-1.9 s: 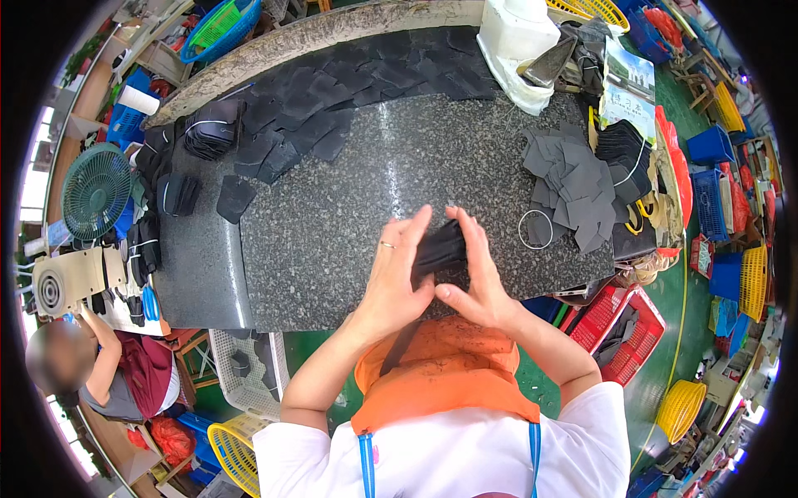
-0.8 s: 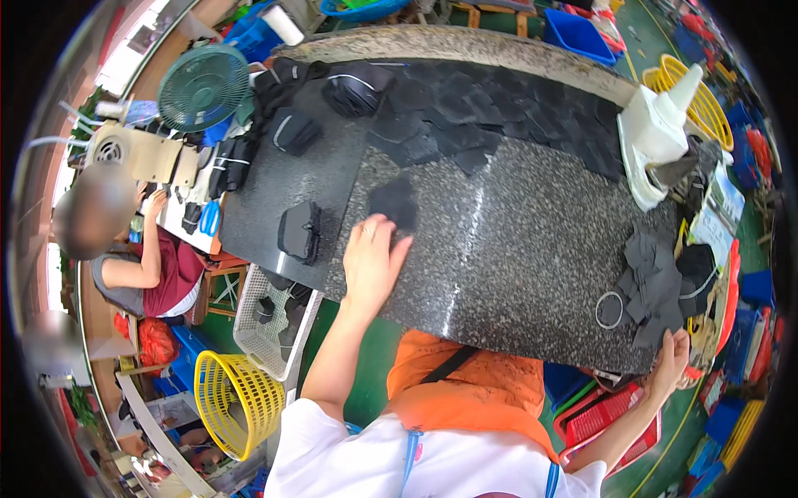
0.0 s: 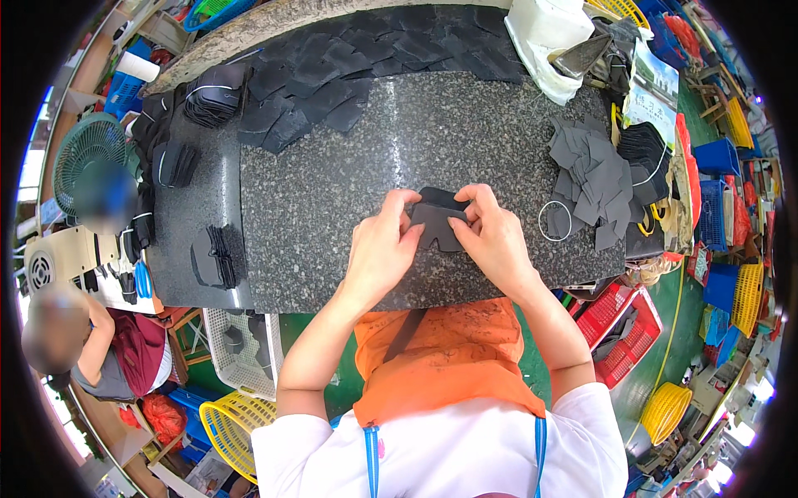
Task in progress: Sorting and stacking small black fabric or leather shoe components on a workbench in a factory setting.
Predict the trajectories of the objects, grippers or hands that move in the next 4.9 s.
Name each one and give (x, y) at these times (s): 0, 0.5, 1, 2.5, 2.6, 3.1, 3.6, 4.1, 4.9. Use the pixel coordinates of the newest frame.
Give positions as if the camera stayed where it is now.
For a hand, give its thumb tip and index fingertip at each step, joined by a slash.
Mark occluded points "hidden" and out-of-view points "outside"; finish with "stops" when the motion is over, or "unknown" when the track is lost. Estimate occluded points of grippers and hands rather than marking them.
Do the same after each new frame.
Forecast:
grey notched piece: (436, 228) (437, 225) (416, 229) hidden hidden hidden hidden hidden hidden
black fabric piece: hidden hidden (279, 148) (435, 198) (435, 198) (435, 198) (435, 198) (435, 198) hidden
grey notched piece: hidden hidden (618, 211) (431, 227) (428, 227) (443, 228) (443, 228) (443, 228) hidden
black fabric piece: hidden hidden hidden (297, 203) (297, 203) (289, 200) (399, 214) (378, 148) (441, 218)
black fabric piece: hidden hidden hidden (285, 163) (285, 163) (284, 160) (410, 170) (396, 161) (376, 147)
left hand: (416, 229)/(411, 201) (395, 190)/(368, 185) (268, 183)/(271, 170) (410, 217)/(407, 196) (407, 216)/(404, 199) (279, 187)/(264, 174) (385, 194)/(384, 170) (355, 118)/(349, 105) (414, 245)/(419, 213)
right hand: (454, 223)/(462, 198) (463, 231)/(458, 218) (609, 213)/(624, 199) (449, 225)/(450, 197) (446, 226)/(447, 203) (504, 221)/(518, 220) (602, 197)/(618, 189) (580, 232)/(586, 221) (505, 157)/(510, 148)

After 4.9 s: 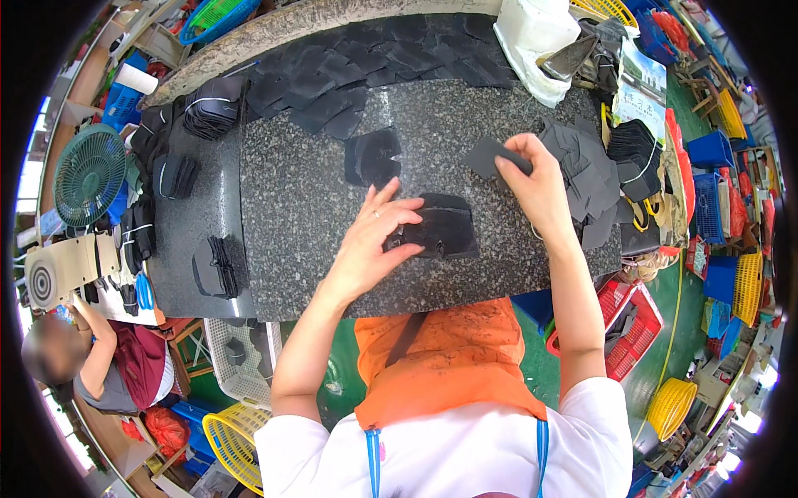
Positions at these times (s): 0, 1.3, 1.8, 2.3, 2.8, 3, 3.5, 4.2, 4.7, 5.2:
black fabric piece: (439, 224) (431, 207) hidden hidden hidden hidden hidden hidden hidden hidden
black fabric piece: (373, 157) (389, 163) (449, 223) (438, 204) (438, 204) (438, 204) (438, 204) (438, 204) (438, 204) hidden
grey notched piece: (494, 158) (434, 237) hidden hidden hidden hidden hidden hidden hidden hidden
grey notched piece: hidden hidden (588, 198) (515, 246) (454, 210) (448, 218) (397, 206) (441, 226) (450, 231) hidden
grey notched piece: hidden hidden hidden hidden (549, 251) (496, 232) (501, 188) (502, 186) (500, 187) (508, 190)
black fabric piece: hidden hidden hidden hidden hidden hidden hidden (342, 122) (327, 111) (447, 227)
left hand: (413, 251)/(416, 220) (362, 191)/(355, 167) (413, 255)/(422, 230) (489, 265)/(488, 225) (449, 235)/(456, 212) (450, 239)/(455, 219) (387, 213)/(390, 194) (423, 224)/(413, 210) (343, 136)/(333, 136) (420, 257)/(417, 237)
right hand: (499, 162)/(504, 153) (579, 187)/(597, 172) (606, 197)/(609, 187) (538, 231)/(531, 214) (548, 227)/(548, 229) (481, 232)/(493, 196) (526, 197)/(545, 167) (464, 219)/(476, 223) (501, 198)/(511, 189) (539, 197)/(532, 181)

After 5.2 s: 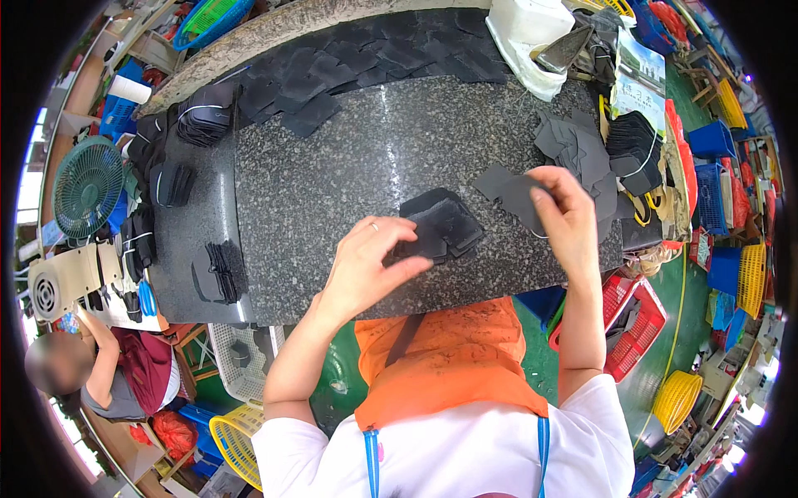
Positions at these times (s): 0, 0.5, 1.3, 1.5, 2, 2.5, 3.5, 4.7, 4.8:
grey notched piece: (504, 188) (434, 228) (447, 225) hidden hidden hidden hidden hidden hidden
black fabric piece: (441, 228) (424, 203) (424, 203) hidden hidden hidden hidden hidden hidden
black fabric piece: (309, 115) (309, 115) (419, 178) (442, 217) (434, 195) (434, 195) hidden hidden hidden
grey notched piece: hidden (502, 182) (490, 188) (507, 198) (441, 228) (431, 222) (436, 228) hidden hidden
black fabric piece: hidden hidden hidden hidden hidden hidden (402, 179) (432, 196) (432, 196)
grey notched piece: hidden hidden hidden hidden hidden hidden hidden (535, 241) (520, 250)
left hand: (415, 258)/(412, 238) (417, 225)/(404, 211) (375, 196)/(387, 181) (393, 219)/(413, 203) (425, 232)/(419, 203) (416, 228)/(406, 204) (361, 192)/(358, 166) (419, 207)/(425, 205) (422, 213)/(428, 212)
right hand: (535, 195)/(528, 178) (450, 220)/(448, 192) (503, 189)/(514, 181) (507, 184)/(520, 184) (474, 208)/(470, 197) (449, 221)/(455, 198) (579, 163)/(598, 156) (521, 211)/(505, 197) (506, 219)/(491, 213)

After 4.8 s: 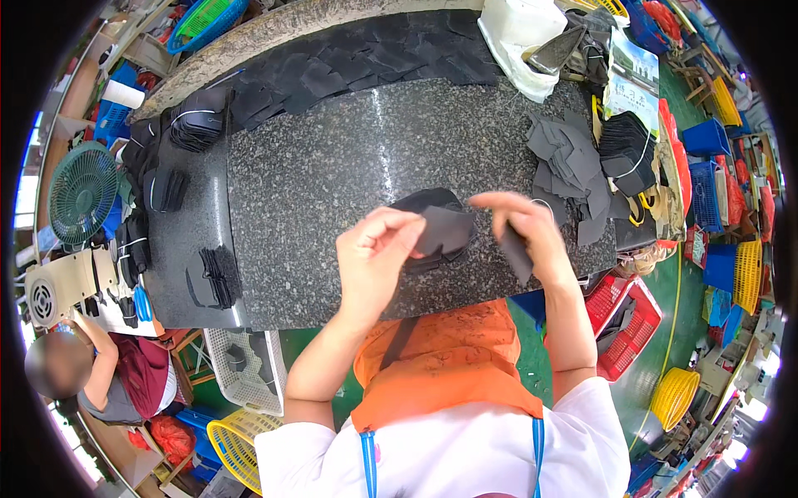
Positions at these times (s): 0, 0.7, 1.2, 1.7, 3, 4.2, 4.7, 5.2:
grey notched piece: (515, 253) (482, 256) (515, 218) (511, 216) (404, 224) hidden hidden hidden
black fabric piece: hidden hidden (338, 101) (440, 222) (405, 192) hidden hidden hidden
black fabric piece: hidden hidden hidden (339, 147) (354, 147) (434, 204) stops
grey notched piece: hidden hidden hidden hidden hidden (481, 252) (443, 287) (434, 222)
left hand: (416, 216)/(422, 214) (414, 226)/(400, 228) (322, 123)/(320, 120) (411, 216)/(417, 197) (343, 183)/(345, 158) (459, 246)/(465, 225) (421, 273)/(430, 254) (419, 212)/(413, 192)
right hand: (501, 222)/(486, 215) (453, 222)/(481, 226) (517, 195)/(518, 189) (523, 203)/(521, 195) (571, 163)/(594, 171) (506, 235)/(496, 209) (502, 253)/(484, 252) (452, 218)/(467, 228)

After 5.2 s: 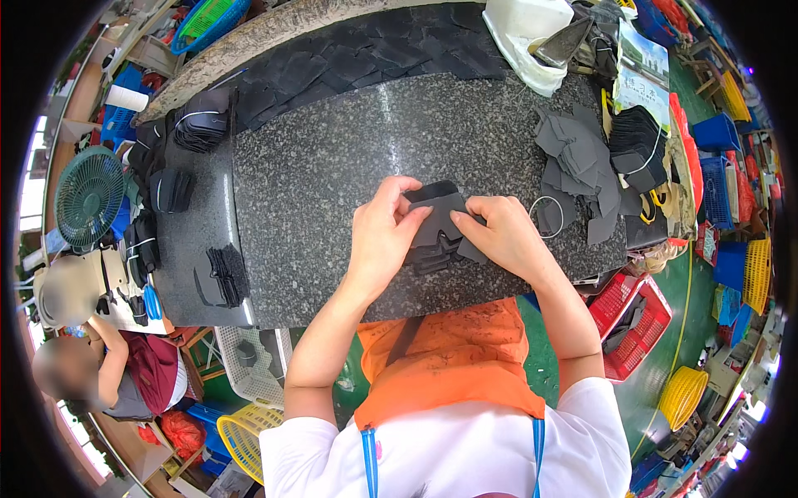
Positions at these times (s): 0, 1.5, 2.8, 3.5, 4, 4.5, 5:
black fabric piece: hidden (277, 131) (433, 196) (433, 196) (433, 196) (433, 196) hidden
grey notched piece: hidden hidden (458, 258) (439, 229) (437, 229) (437, 229) hidden
black fabric piece: hidden hidden hidden hidden hidden (240, 152) (430, 214)
left hand: (423, 211)/(416, 190) (267, 154)/(272, 144) (442, 260)/(435, 226) (391, 206)/(379, 185) (244, 120)/(239, 116) (223, 157)/(226, 156) (407, 215)/(408, 195)
right hand: (456, 217)/(472, 226) (481, 312)/(508, 307) (453, 221)/(459, 201) (466, 219)/(483, 196) (505, 266)/(520, 274) (564, 143)/(588, 141) (572, 158)/(574, 145)

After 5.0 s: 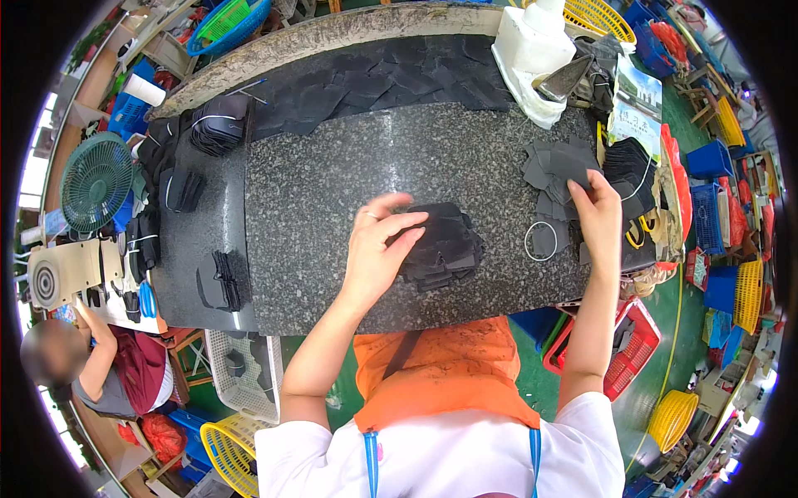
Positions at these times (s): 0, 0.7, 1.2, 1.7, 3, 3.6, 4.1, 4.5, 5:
black fabric piece: (436, 233) (430, 212) (430, 212) (430, 212) hidden hidden hidden hidden hidden
grey notched piece: (570, 171) (435, 233) (442, 240) (442, 240) hidden hidden hidden hidden hidden
black fabric piece: hidden hidden (300, 106) (331, 178) (442, 221) (442, 221) hidden hidden hidden
grey notched piece: hidden hidden hidden (552, 163) (468, 301) (439, 218) (435, 235) (443, 232) hidden
grey notched piece: hidden hidden hidden hidden hidden (472, 233) (479, 248) (504, 225) (511, 211)
black fabric piece: hidden hidden hidden hidden hidden hidden (322, 107) (392, 184) (419, 217)
black fabric piece: hidden hidden hidden hidden hidden hidden hidden (419, 151) (462, 179)
left hand: (415, 233)/(416, 214) (417, 237)/(410, 215) (295, 132)/(292, 131) (310, 190)/(303, 171) (445, 288)/(455, 268) (429, 215)/(421, 201) (324, 128)/(321, 131) (365, 190)/(370, 172) (393, 200)/(401, 187)
right hand: (568, 186)/(570, 174) (457, 235)/(454, 209) (521, 202)/(536, 214) (559, 177)/(576, 160) (484, 285)/(480, 277) (458, 212)/(468, 216) (465, 232)/(479, 223) (509, 218)/(502, 205) (521, 208)/(508, 188)

